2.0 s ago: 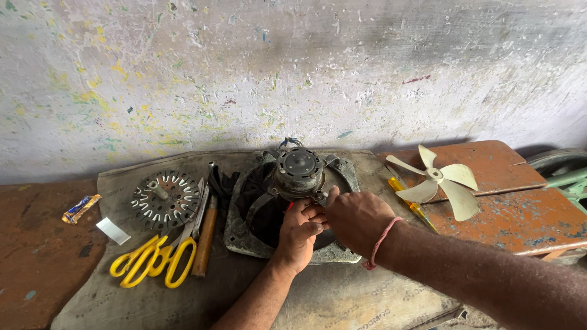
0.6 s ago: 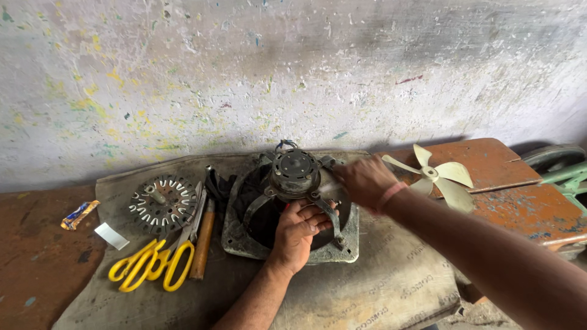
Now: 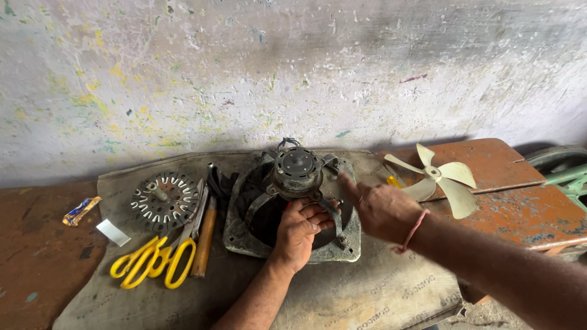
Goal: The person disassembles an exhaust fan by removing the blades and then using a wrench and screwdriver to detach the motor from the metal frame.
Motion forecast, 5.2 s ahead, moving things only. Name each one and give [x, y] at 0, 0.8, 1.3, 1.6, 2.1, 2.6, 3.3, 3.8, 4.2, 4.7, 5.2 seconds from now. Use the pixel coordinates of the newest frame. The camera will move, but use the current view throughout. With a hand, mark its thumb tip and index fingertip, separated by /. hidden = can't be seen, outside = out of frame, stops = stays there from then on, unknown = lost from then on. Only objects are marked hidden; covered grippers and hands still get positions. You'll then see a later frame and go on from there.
silver wrench: hidden hidden [341, 193] [336, 167] hidden hidden [338, 166] [357, 181] [374, 194] stops
right hand: [359, 199]/[347, 175] [338, 229]/[335, 209] [345, 202]/[349, 196] [326, 165]/[331, 165] [344, 208]/[339, 196] [336, 223]/[334, 213] [331, 168]/[333, 162] [361, 179]/[363, 180] [314, 197]/[319, 189] [318, 192]/[322, 185] [319, 194]/[318, 187]

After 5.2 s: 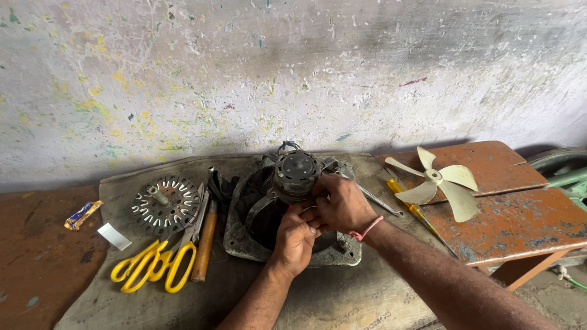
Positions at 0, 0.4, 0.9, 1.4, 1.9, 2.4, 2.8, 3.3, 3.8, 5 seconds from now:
left hand: [311, 228]/[320, 201] [310, 229]/[319, 201] [311, 230]/[320, 201] [312, 229]/[320, 200] [311, 229]/[320, 201] [311, 229]/[319, 201] [310, 229]/[317, 201] [311, 229]/[319, 202] [312, 230]/[322, 201] [310, 198]/[316, 199]
right hand: [319, 199]/[318, 192] [317, 198]/[320, 192] [312, 197]/[318, 190] [312, 197]/[322, 192] [316, 194]/[322, 192] [319, 199]/[319, 193] [315, 198]/[319, 192] [311, 195]/[322, 191] [311, 195]/[327, 195] [343, 190]/[343, 185]

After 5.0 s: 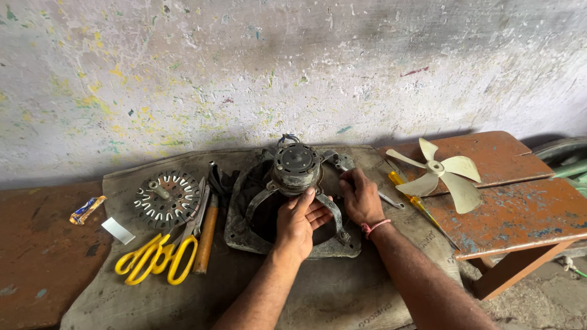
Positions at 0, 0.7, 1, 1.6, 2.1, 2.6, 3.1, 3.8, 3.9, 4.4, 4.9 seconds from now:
left hand: [310, 191]/[316, 192] [316, 186]/[322, 192] [307, 196]/[315, 193] [312, 200]/[317, 198] [343, 189]/[341, 184] [347, 182]/[347, 179] [348, 182]/[346, 181] [349, 186]/[348, 185] [349, 186]/[347, 185] [353, 192]/[350, 189] [350, 188]/[347, 186]
right hand: [343, 184]/[344, 179] [343, 187]/[344, 183] [342, 187]/[343, 182] [342, 188]/[343, 183] [346, 186]/[344, 183] [358, 181]/[356, 179] [356, 183]/[353, 181] [355, 176]/[349, 176] [357, 175]/[349, 176] [357, 177]/[352, 181] [358, 179]/[356, 181]

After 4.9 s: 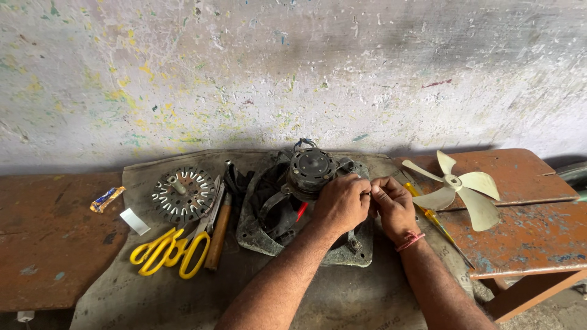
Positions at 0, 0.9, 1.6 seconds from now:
round black fan motor: [311, 171] [311, 168] [313, 144]
left hand: [367, 195]/[364, 192] [338, 185]/[302, 139] [338, 149]/[292, 100]
right hand: [376, 186]/[373, 189] [352, 199]/[357, 194] [356, 196]/[361, 196]

